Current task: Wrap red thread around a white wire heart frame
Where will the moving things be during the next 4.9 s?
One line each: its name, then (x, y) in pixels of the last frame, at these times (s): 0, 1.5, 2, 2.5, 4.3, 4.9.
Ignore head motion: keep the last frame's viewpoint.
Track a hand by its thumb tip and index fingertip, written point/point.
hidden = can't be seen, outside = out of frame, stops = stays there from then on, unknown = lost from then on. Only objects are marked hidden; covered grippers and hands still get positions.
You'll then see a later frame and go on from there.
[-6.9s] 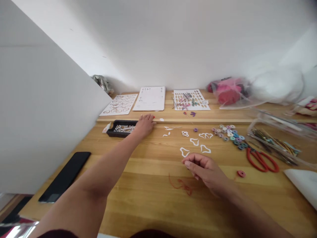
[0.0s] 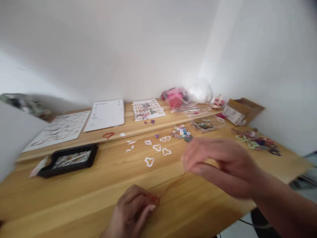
loose red thread: (155, 199) (167, 185) (166, 184) (159, 182) hidden hidden
left hand: (151, 205)/(154, 206) (158, 199)/(154, 203) (158, 200)/(155, 204) (154, 196)/(155, 203) unknown

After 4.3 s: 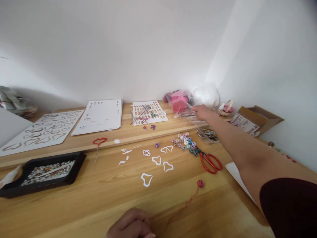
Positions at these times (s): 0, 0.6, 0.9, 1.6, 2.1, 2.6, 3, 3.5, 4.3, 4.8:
thin wire strand: hidden hidden (192, 108) (190, 124) (140, 198) (145, 190) (148, 189) (149, 191) hidden hidden
small curved white cutout: hidden hidden hidden hidden hidden hidden hidden hidden (236, 207) (223, 187)
right hand: (191, 115)/(192, 111) (191, 115)/(192, 114) (198, 111)/(194, 111) (194, 121)/(196, 120) (144, 194)/(150, 186) (151, 185)/(154, 179) (154, 181)/(158, 180) (155, 183)/(160, 183) (170, 198)/(170, 199) (231, 189)/(229, 190)

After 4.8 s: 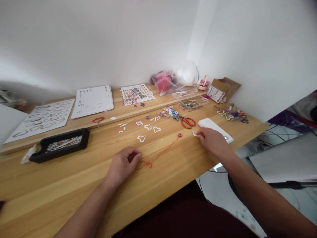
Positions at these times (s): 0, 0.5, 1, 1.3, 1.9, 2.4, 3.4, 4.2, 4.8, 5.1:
small curved white cutout: (194, 134) (196, 134) (199, 155) (206, 168) (200, 166) (200, 161) (208, 160) (214, 154) (238, 146) (242, 142)
left hand: (140, 154)/(140, 156) (142, 156)/(143, 156) (142, 154)/(141, 155) (137, 151)/(136, 152) (201, 164)/(194, 163) (200, 159)/(192, 161) (204, 158)/(198, 162) (193, 152)/(194, 158) (192, 163)/(191, 167) (190, 163)/(189, 166)
right hand: (199, 134)/(199, 136) (201, 134)/(198, 134) (213, 171)/(198, 156) (212, 170)/(204, 168) (199, 166)/(198, 164) (200, 161)/(203, 168) (207, 158)/(211, 164) (216, 153)/(213, 155) (237, 148)/(231, 141) (241, 144)/(239, 139)

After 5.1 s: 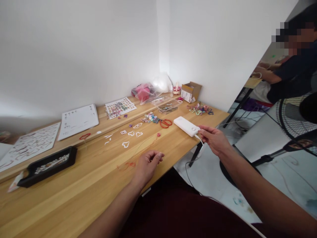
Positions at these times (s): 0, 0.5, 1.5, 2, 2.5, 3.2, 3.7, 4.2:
small curved white cutout: (197, 128) (207, 123) (202, 123) (200, 123) (201, 123) stops
left hand: (162, 153)/(164, 157) (161, 160)/(163, 163) (162, 161)/(163, 164) (161, 161)/(163, 164) (161, 161)/(163, 164) (161, 161)/(162, 164) (162, 161)/(163, 164) (158, 160)/(160, 163)
right hand: (197, 130)/(198, 127) (208, 127)/(210, 125) (212, 126)/(206, 122) (209, 127)/(201, 124) (213, 126)/(206, 121) (203, 122)/(203, 123) (210, 125)/(205, 124) (209, 123)/(204, 122)

